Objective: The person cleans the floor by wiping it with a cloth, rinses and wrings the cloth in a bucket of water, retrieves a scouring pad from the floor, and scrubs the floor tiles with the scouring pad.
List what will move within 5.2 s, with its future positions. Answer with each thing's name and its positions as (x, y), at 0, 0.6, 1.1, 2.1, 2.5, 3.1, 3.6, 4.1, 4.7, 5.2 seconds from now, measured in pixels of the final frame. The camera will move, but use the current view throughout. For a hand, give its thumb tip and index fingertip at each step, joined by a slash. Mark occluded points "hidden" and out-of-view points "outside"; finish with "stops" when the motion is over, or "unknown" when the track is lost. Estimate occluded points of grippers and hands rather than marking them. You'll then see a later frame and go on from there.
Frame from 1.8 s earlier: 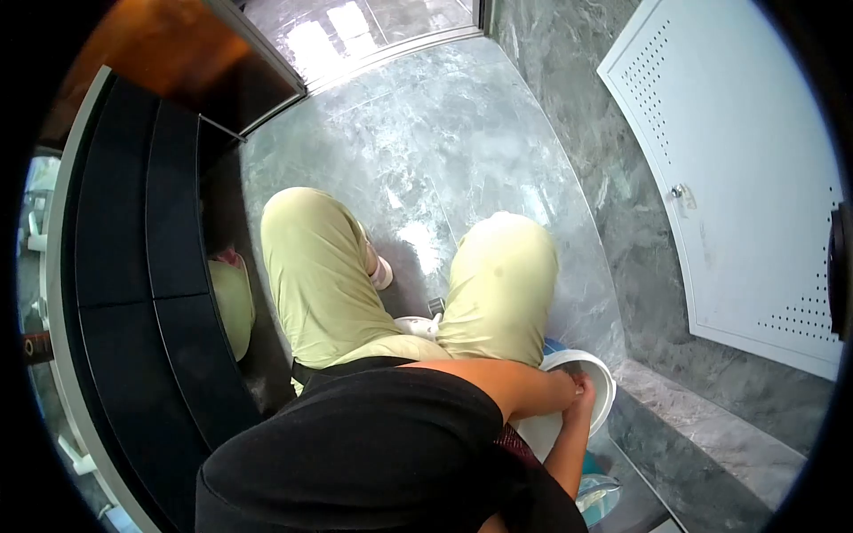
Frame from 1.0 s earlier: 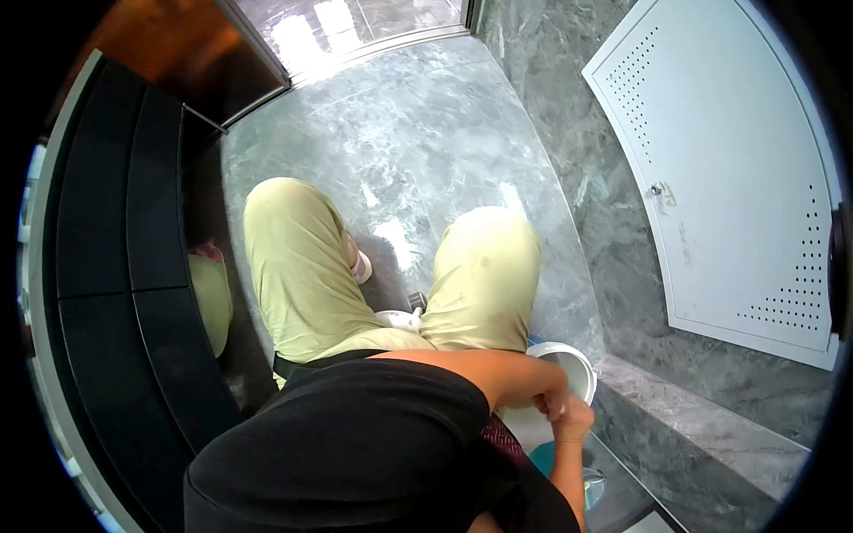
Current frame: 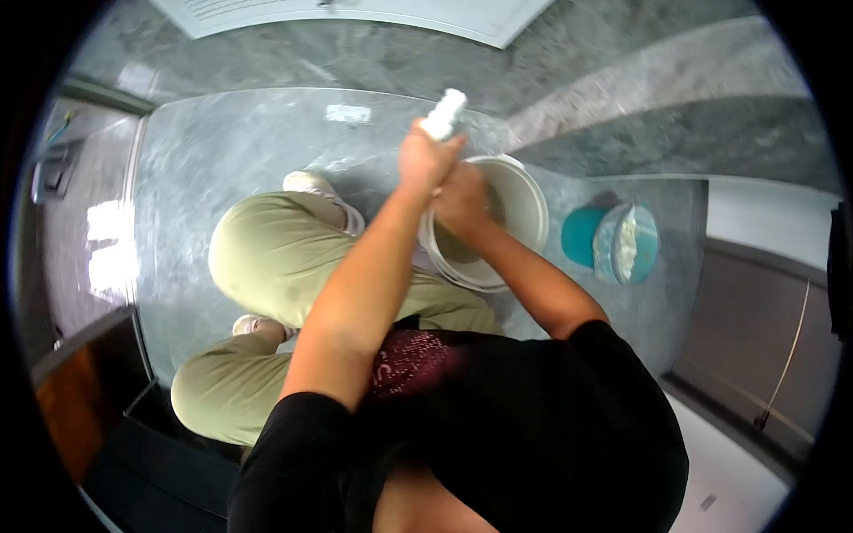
white wiping cloth: (445, 113) (415, 117) (425, 119) (92, 334) (119, 357) (113, 351) (115, 338) (107, 328) (98, 291) (124, 343)
white and blue bucket: (485, 223) (534, 249) (558, 267) hidden hidden hidden hidden hidden hidden hidden
left hand: (462, 140)/(433, 132) (401, 118)/(422, 135) (429, 128)/(406, 124) (101, 341)/(100, 334) (117, 356)/(118, 347) (121, 357)/(121, 352) (108, 350)/(110, 338) (111, 355)/(108, 343) (126, 345)/(122, 342) (118, 351)/(124, 343)
right hand: (431, 191)/(432, 174) (484, 236)/(489, 234) (522, 245)/(529, 243) (83, 337)/(84, 300) (125, 372)/(119, 363) (98, 348)/(95, 342) (114, 338)/(112, 326) (83, 306)/(86, 307) (89, 295)/(95, 294) (115, 329)/(115, 319)

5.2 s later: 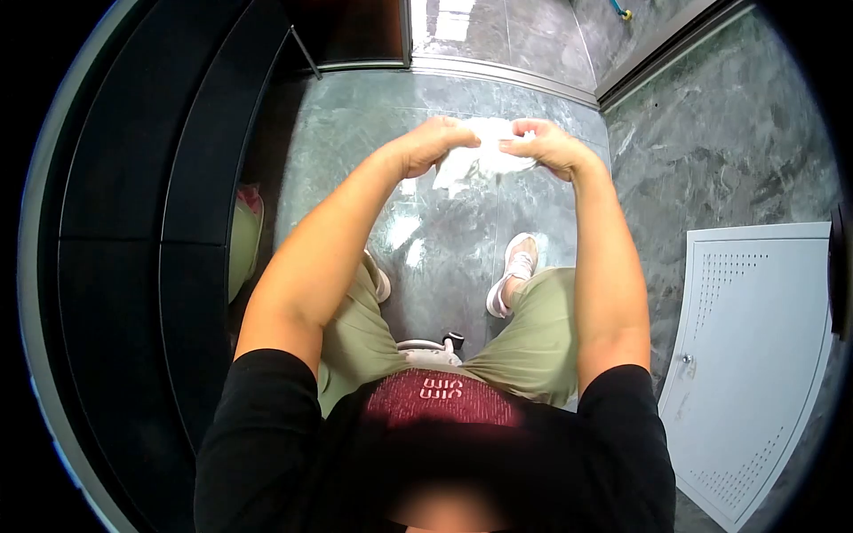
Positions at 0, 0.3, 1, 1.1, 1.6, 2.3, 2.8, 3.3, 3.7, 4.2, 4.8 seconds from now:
white wiping cloth: (480, 149) (452, 133) (431, 125) (453, 122) (519, 140) (487, 98) (522, 123) (546, 127) (561, 159) (432, 187) (369, 200)
small twisted white cloth: hidden hidden hidden hidden (429, 122) hidden hidden (439, 139) (274, 160) (326, 227) (307, 247)
left hand: (480, 142)/(481, 150) (455, 116)/(466, 117) (438, 103)/(438, 99) (455, 101)/(456, 94) (450, 114)/(438, 117) (510, 160)/(504, 140) (489, 155)/(516, 131) (432, 147)/(435, 121) (267, 125)/(260, 120) (314, 212)/(314, 213) (299, 234)/(298, 232)
right hand: (505, 145)/(505, 138) (525, 120)/(527, 138) (508, 144)/(514, 144) (499, 132)/(500, 145) (560, 103)/(543, 104) (511, 125)/(496, 121) (518, 101)/(504, 106) (547, 100)/(550, 115) (558, 124)/(555, 135) (417, 163)/(410, 174) (378, 209)/(368, 198)

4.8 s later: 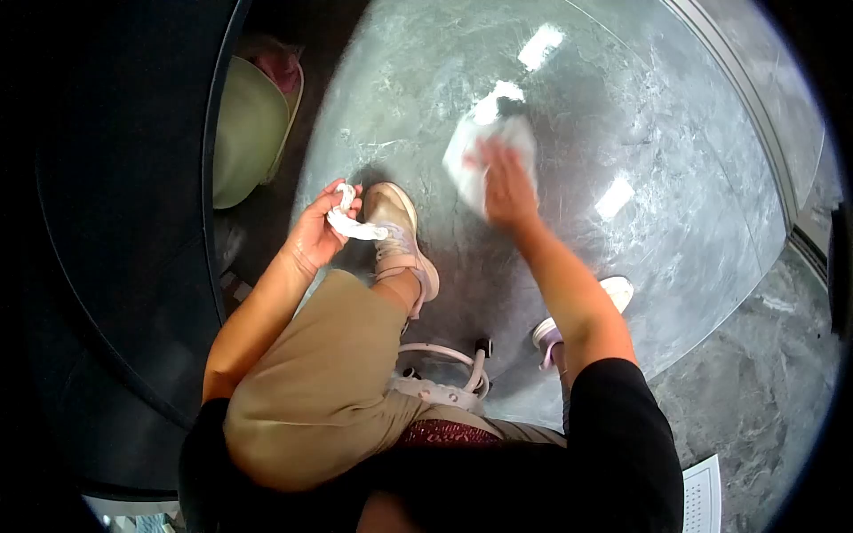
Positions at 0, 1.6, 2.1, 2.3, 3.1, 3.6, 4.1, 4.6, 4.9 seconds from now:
white wiping cloth: (485, 157) (369, 45) (323, 132) (369, 4) (367, 90) outside (670, 73) (473, 123) (649, 86)
small twisted white cloth: (349, 220) (305, 230) (315, 225) (308, 218) (310, 227) (314, 224) (307, 235) (313, 234) (308, 241)
left hand: (340, 195)/(343, 181) (300, 208)/(304, 200) (308, 205)/(312, 194) (302, 197)/(307, 186) (304, 207)/(308, 195) (309, 204)/(311, 191) (305, 217)/(306, 206) (308, 213)/(310, 201) (305, 222)/(306, 210)
right hand: (491, 180)/(483, 153) (351, 56)/(359, 39) (331, 134)/(327, 122) (378, 11)/outside (367, 113)/(352, 89) outside (634, 56)/(658, 54) (490, 143)/(482, 104) (631, 79)/(660, 73)

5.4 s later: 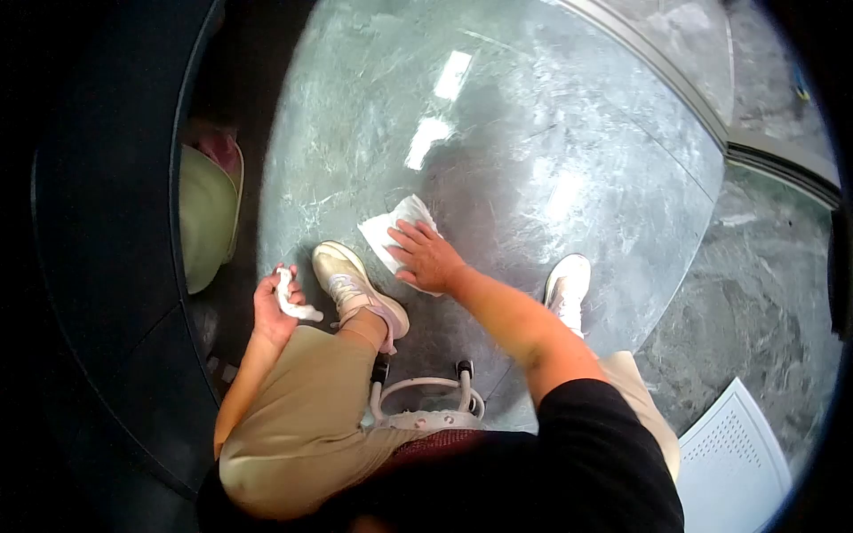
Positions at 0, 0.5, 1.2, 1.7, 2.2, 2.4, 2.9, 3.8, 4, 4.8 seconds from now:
white wiping cloth: (400, 237) (491, 221) stops
small twisted white cloth: (291, 297) (211, 251) (483, 342) (571, 331) (570, 440) (568, 466) hidden hidden hidden outside
left hand: (281, 272)/(286, 261) (173, 219)/(207, 172) (472, 336)/(448, 283) (548, 253)/(560, 267) (558, 447)/(550, 429) (584, 475)/(570, 445) unknown
right hand: (404, 272)/(393, 248) (624, 382)/(624, 360) (652, 406)/(670, 364) (623, 369)/(628, 321) (491, 445)/(479, 454) (559, 482)/(540, 498) (756, 450)/(749, 456) unknown

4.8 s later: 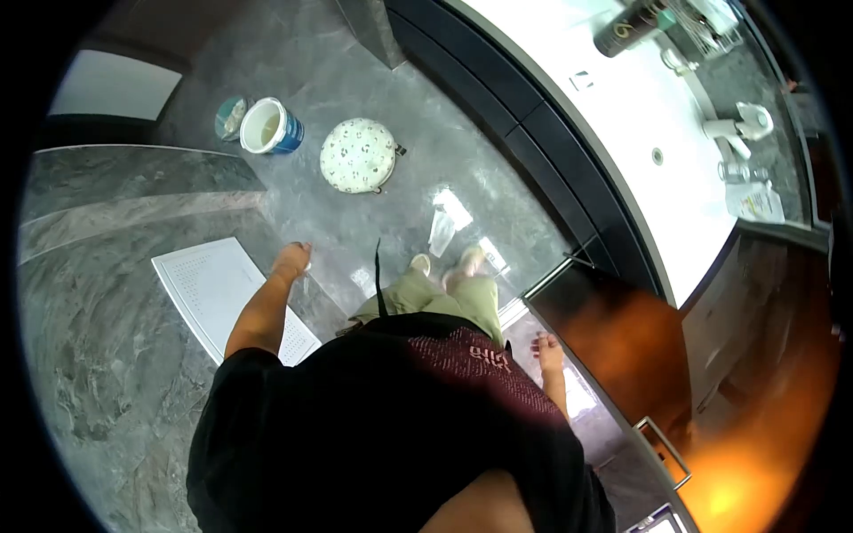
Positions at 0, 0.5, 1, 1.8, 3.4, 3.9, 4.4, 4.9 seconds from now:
small twisted white cloth: (307, 265) (324, 327) hidden hidden hidden outside outside outside
left hand: (310, 245)/(303, 255) (321, 311)/(315, 317) (257, 113)/(260, 122) (233, 135)/(233, 146) outside outside outside outside
right hand: (540, 334)/(535, 337) (521, 153)/(522, 159) (344, 45)/(352, 47) outside outside outside outside outside

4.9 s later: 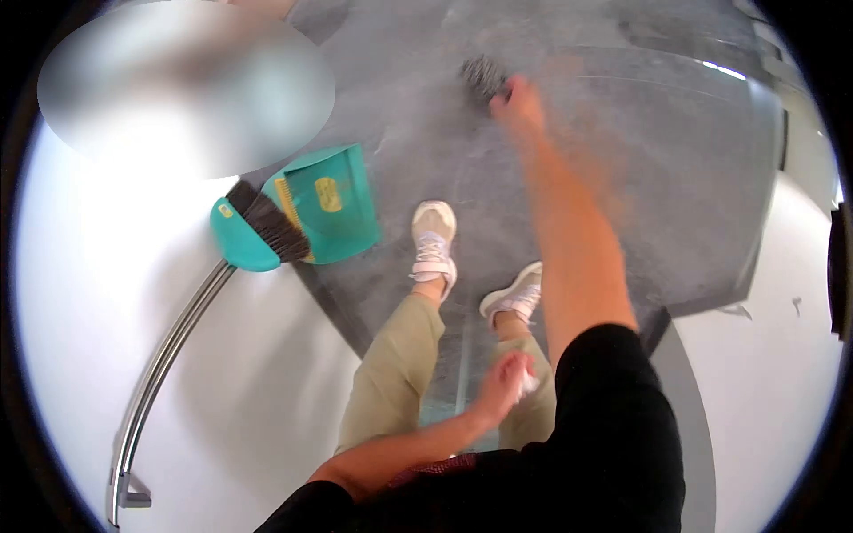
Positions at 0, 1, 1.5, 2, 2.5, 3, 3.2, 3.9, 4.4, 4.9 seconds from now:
small twisted white cloth: (528, 382) hidden hidden outside (631, 516) (663, 492) (664, 501) (681, 495) (695, 497) hidden
large steel scouring pad: (481, 75) outside outside outside (626, 508) (666, 487) (659, 498) (679, 489) (691, 493) (718, 477)
small steel scouring pad: hidden (535, 383) (503, 452) (415, 468) (505, 443) (570, 426) (570, 426) hidden hidden hidden
left hand: (521, 361)/(529, 363) outside outside outside (623, 512)/(625, 508) (666, 493)/(666, 488) (662, 502)/(661, 496) (683, 491)/(679, 488) (693, 492)/(690, 495) (720, 472)/(718, 478)
right hand: (497, 98)/(511, 88) outside outside outside/(466, 530) (543, 512)/(536, 508) (574, 502)/(570, 498) (586, 503)/(586, 499) (646, 504)/(646, 502) (662, 495)/(663, 493) (691, 487)/(690, 487)

